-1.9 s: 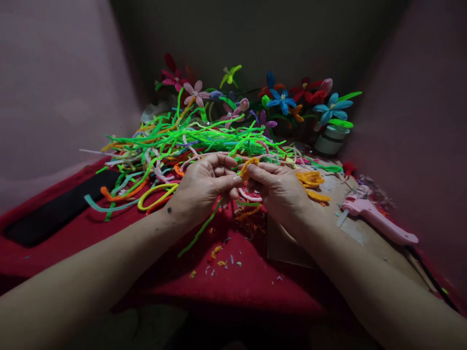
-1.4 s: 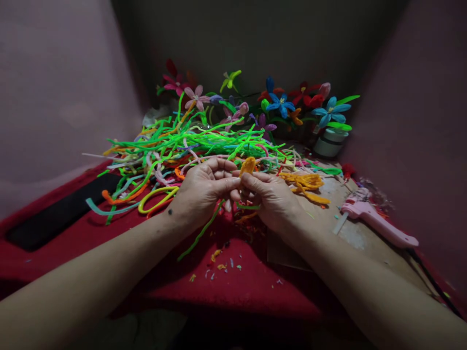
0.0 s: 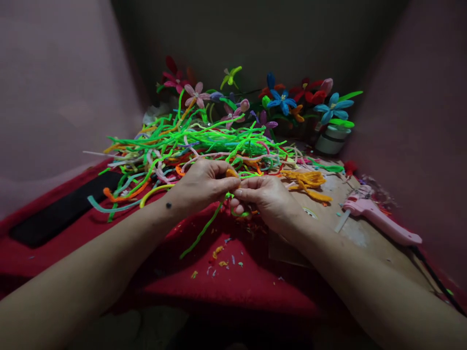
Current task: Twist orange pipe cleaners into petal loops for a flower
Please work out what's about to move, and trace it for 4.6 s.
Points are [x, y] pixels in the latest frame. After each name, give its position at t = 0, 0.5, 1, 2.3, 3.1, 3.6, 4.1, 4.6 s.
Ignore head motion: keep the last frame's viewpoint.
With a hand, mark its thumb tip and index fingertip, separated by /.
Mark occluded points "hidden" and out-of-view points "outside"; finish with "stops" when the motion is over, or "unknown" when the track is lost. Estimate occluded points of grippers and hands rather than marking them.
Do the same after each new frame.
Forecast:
orange pipe cleaner petal: [233, 174] [236, 175] [237, 174] [232, 176] [234, 182] [237, 176] [240, 175] [254, 162]
left hand: [242, 183]/[240, 190] [241, 174]/[237, 185] [244, 179]/[240, 189] [237, 183]/[234, 187] [240, 172]/[236, 178] [242, 175]/[239, 182] [242, 171]/[240, 172] [253, 184]/[250, 187]
right hand: [232, 193]/[233, 196] [237, 185]/[237, 202] [240, 191]/[236, 204] [227, 190]/[236, 202] [229, 194]/[234, 206] [230, 187]/[238, 202] [233, 185]/[239, 197] [245, 167]/[242, 171]

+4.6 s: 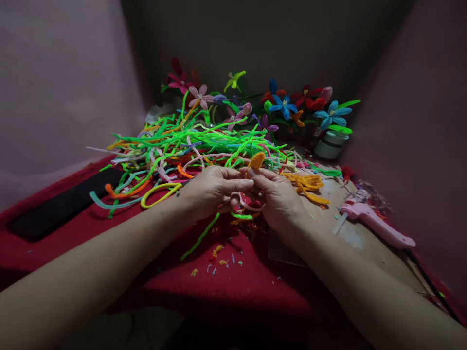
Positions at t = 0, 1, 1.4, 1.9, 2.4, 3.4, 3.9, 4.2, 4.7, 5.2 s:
orange pipe cleaner petal: [256, 162] [256, 167] [268, 161] [238, 168] [236, 174] [240, 172] [239, 171] [240, 173] [241, 170] [240, 174]
left hand: [255, 184]/[252, 187] [257, 192]/[255, 196] [259, 201]/[247, 211] [245, 171]/[237, 180] [242, 167]/[235, 179] [244, 181]/[246, 176] [244, 182]/[246, 178] [244, 180]/[246, 177] [248, 183]/[249, 178] [242, 182]/[244, 182]
right hand: [248, 167]/[244, 172] [247, 176]/[247, 180] [257, 167]/[259, 172] [236, 183]/[238, 193] [232, 191]/[233, 194] [240, 180]/[244, 190] [241, 180]/[244, 191] [244, 183]/[246, 192] [246, 182]/[248, 192] [241, 183]/[243, 193]

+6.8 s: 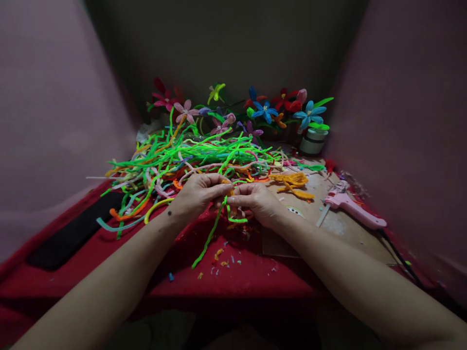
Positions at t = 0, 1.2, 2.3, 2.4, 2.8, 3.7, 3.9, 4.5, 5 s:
orange pipe cleaner petal: [228, 185] [241, 178] [237, 185] [240, 181] [241, 182] [239, 185] [240, 184] [257, 185] [249, 185]
scissors with red and yellow handles: [161, 207] [161, 207] [161, 207] [161, 207] [161, 207] [161, 207] [161, 207] [161, 207] [173, 204]
left hand: [234, 186]/[231, 193] [238, 181]/[235, 185] [239, 191]/[235, 199] [239, 190]/[236, 198] [233, 188]/[231, 198] [237, 185]/[234, 193] [236, 183]/[235, 191] [228, 179]/[227, 192] [181, 205]/[175, 205]
right hand: [227, 201]/[234, 206] [237, 184]/[239, 188] [239, 180]/[234, 180] [238, 181]/[235, 181] [238, 180]/[238, 184] [237, 182]/[238, 183] [238, 181]/[240, 182] [249, 179]/[249, 178] [245, 181]/[248, 178]

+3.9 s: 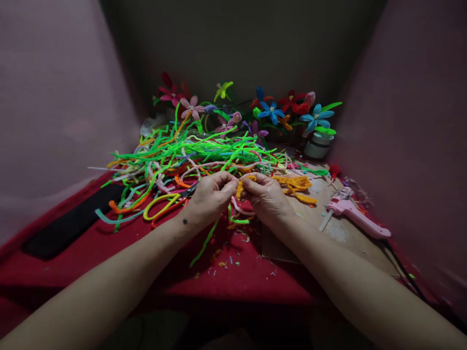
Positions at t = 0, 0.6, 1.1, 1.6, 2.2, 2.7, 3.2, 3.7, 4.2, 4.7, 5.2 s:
orange pipe cleaner petal: [243, 184] [261, 186] [253, 185] [255, 185] [257, 190] [257, 190] [260, 187] [253, 198] [242, 207] [245, 201] [237, 190]
scissors with red and yellow handles: [170, 204] [170, 204] [174, 200] [170, 199] [217, 221] [218, 219] [176, 197] [169, 202] [165, 207] stops
left hand: [239, 183]/[238, 191] [232, 178]/[229, 191] [181, 202]/[176, 201] [177, 211]/[181, 192] [213, 228]/[227, 201] [220, 230]/[229, 206] [172, 201]/[178, 190] [177, 199]/[172, 199] [239, 197]/[240, 203] [193, 200]/[187, 206] [237, 199]/[232, 211]
right hand: [241, 181]/[243, 182] [253, 179]/[253, 179] [249, 181]/[252, 179] [250, 181]/[252, 179] [250, 185]/[248, 181] [248, 185]/[248, 182] [257, 182]/[256, 182] [258, 189]/[252, 184] [246, 197]/[243, 191] [253, 191]/[247, 186] [243, 186]/[242, 180]

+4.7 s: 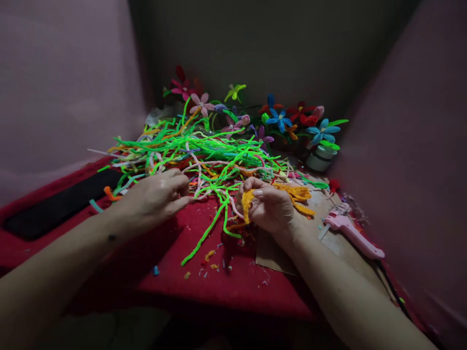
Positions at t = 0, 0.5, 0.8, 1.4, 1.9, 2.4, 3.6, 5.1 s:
orange pipe cleaner petal: [247, 204] [240, 192] [247, 189] [248, 189] [251, 186] [253, 186] [295, 187] hidden
left hand: [193, 196]/[186, 202] [238, 201]/[232, 213] [237, 198]/[234, 213] [237, 195]/[234, 206] [234, 201]/[231, 204] [236, 200]/[233, 204] [291, 180]/[289, 183] [175, 147]/[181, 148]
right hand: [256, 195]/[251, 189] [246, 188]/[246, 182] [239, 193]/[240, 190] [239, 190]/[238, 190] [238, 189]/[243, 200] [240, 190]/[249, 200] [236, 195]/[231, 198] [230, 201]/[239, 219]

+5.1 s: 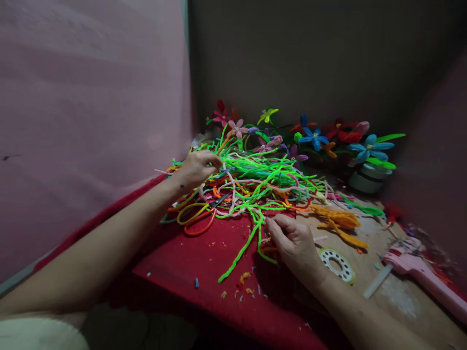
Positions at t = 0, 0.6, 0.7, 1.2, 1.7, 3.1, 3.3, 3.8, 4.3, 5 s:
long orange pipe cleaner: hidden [247, 177] [243, 169] [252, 153] [300, 130] [327, 182] [324, 178] [310, 182] [334, 174] [324, 174]
left hand: [217, 166]/[221, 167] [234, 174]/[232, 177] [232, 167]/[230, 170] [235, 166]/[234, 168] [268, 151]/[268, 152] [266, 198]/[264, 199] [270, 201]/[269, 203] [269, 207]/[271, 210] [272, 208]/[271, 215] [267, 214]/[272, 211]
right hand: [268, 220]/[277, 241] [268, 219]/[279, 238] [268, 218]/[278, 238] [268, 218]/[278, 237] [268, 220]/[279, 237] [315, 181]/[308, 180] [285, 201]/[282, 199] [276, 205]/[273, 206] [278, 208]/[275, 211] [277, 210]/[277, 212]

